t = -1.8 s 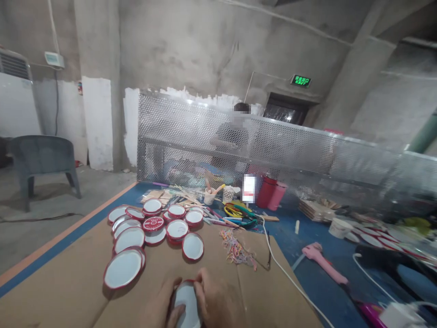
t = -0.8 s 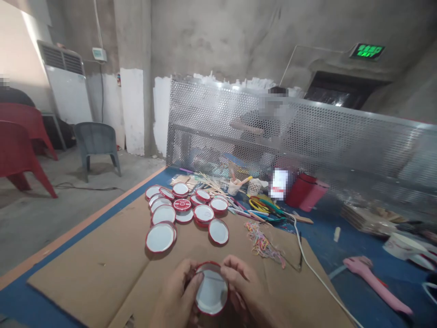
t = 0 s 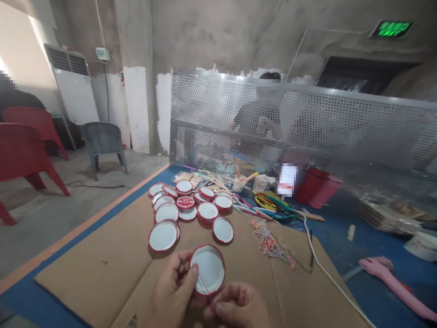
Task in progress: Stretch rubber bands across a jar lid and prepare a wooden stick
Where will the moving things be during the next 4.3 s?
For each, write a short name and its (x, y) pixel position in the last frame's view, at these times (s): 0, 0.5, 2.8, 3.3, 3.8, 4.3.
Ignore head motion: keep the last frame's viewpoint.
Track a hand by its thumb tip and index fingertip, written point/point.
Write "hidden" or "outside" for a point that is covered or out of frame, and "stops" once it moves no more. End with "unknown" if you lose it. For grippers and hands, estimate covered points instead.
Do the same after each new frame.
red jar lid with white inside: (207, 271) (205, 272) (233, 272) (213, 291) (211, 297) (208, 303)
pink rubber band: (203, 285) (198, 283) (227, 271) (207, 292) hidden hidden
right hand: (215, 305)/(213, 310) (230, 266)/(224, 269) (244, 262)/(233, 272) (220, 278)/(214, 288) (295, 259)/(287, 263) (269, 254)/(268, 261)

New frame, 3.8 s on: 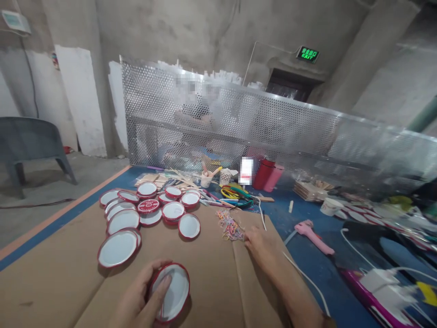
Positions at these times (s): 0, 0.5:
right hand: (251, 237)/(246, 242) (227, 238)/(228, 244)

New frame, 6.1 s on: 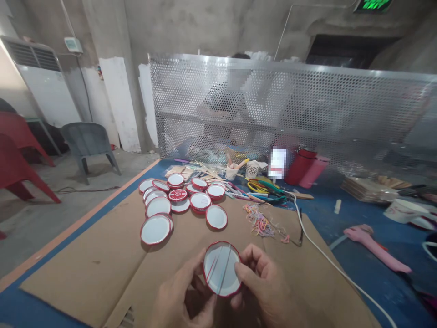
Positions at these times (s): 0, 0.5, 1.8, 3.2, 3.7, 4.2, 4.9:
red jar lid with white inside: (223, 269) (222, 269) (207, 299) (206, 300) hidden hidden (211, 309)
pink rubber band: (214, 265) (214, 266) (197, 312) hidden hidden hidden hidden
dark blue rubber band: (225, 271) (224, 271) (205, 304) hidden hidden hidden hidden
left hand: (213, 289)/(210, 252) (209, 288)/(207, 254) (209, 276)/(209, 289) (207, 279)/(213, 282) unknown
right hand: (229, 257)/(238, 268) (229, 259)/(237, 270) (233, 257)/(233, 266) (294, 240)/(291, 249) (298, 245)/(292, 250) (223, 263)/(219, 269) (223, 254)/(225, 263)

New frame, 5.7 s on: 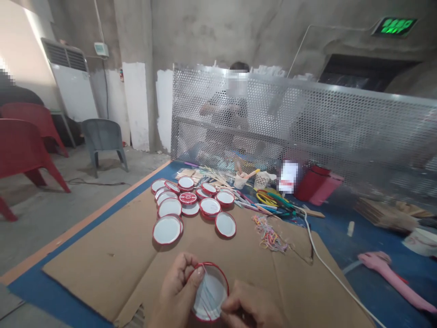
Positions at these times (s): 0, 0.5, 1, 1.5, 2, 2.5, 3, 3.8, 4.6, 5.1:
red jar lid with white inside: (208, 292) (204, 288) (205, 290) (204, 289) (212, 306) (215, 313) (214, 313) (217, 309) (217, 315) (217, 314)
pink rubber band: (205, 305) (202, 302) (202, 302) (202, 303) (207, 312) (208, 319) (208, 319) (210, 323) hidden hidden
dark blue rubber band: (208, 302) (206, 301) (206, 300) (208, 305) (211, 310) (215, 315) (214, 315) (218, 320) hidden hidden
light green rubber band: (212, 293) (209, 293) (209, 292) (208, 292) (216, 309) (220, 314) (219, 315) (223, 315) hidden hidden
left hand: (205, 263)/(199, 273) (202, 261)/(196, 264) (206, 264)/(202, 269) (206, 263)/(199, 268) (217, 277)/(214, 283) (214, 277)/(214, 290) (215, 276)/(209, 291) (222, 284)/(218, 297) (216, 291)/(222, 296) (217, 286)/(214, 296)
right hand: (222, 306)/(227, 326) (224, 300)/(228, 301) (220, 309)/(214, 313) (223, 303)/(224, 310) (226, 289)/(220, 291) (226, 290)/(223, 301) (222, 289)/(223, 300) (269, 243)/(259, 247) (228, 288)/(232, 293) (228, 283)/(228, 298)

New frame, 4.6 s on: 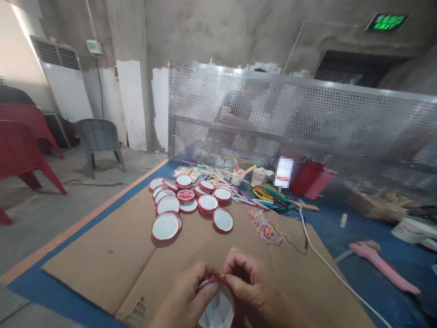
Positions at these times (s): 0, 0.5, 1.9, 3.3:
red jar lid with white inside: (215, 304) (215, 303) (207, 282) (219, 273)
yellow rubber band: (221, 277) (218, 275) (216, 267) (227, 268)
left hand: (214, 282)/(220, 286) (215, 278)/(212, 286) (204, 256)/(201, 266) (210, 260)/(208, 261)
right hand: (226, 279)/(230, 284) (226, 274)/(226, 288) (217, 276)/(228, 288) (229, 262)/(227, 270)

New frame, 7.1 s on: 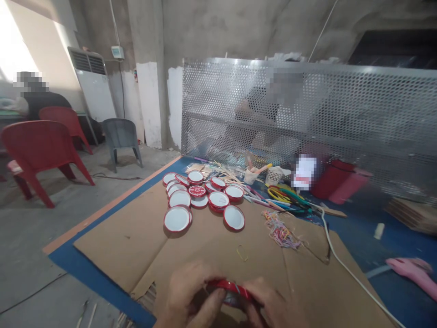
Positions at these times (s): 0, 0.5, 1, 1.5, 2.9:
left hand: (219, 290)/(226, 285) (225, 313)/(232, 304) (229, 316)/(236, 304) (233, 314)/(231, 305) (221, 292)/(225, 284)

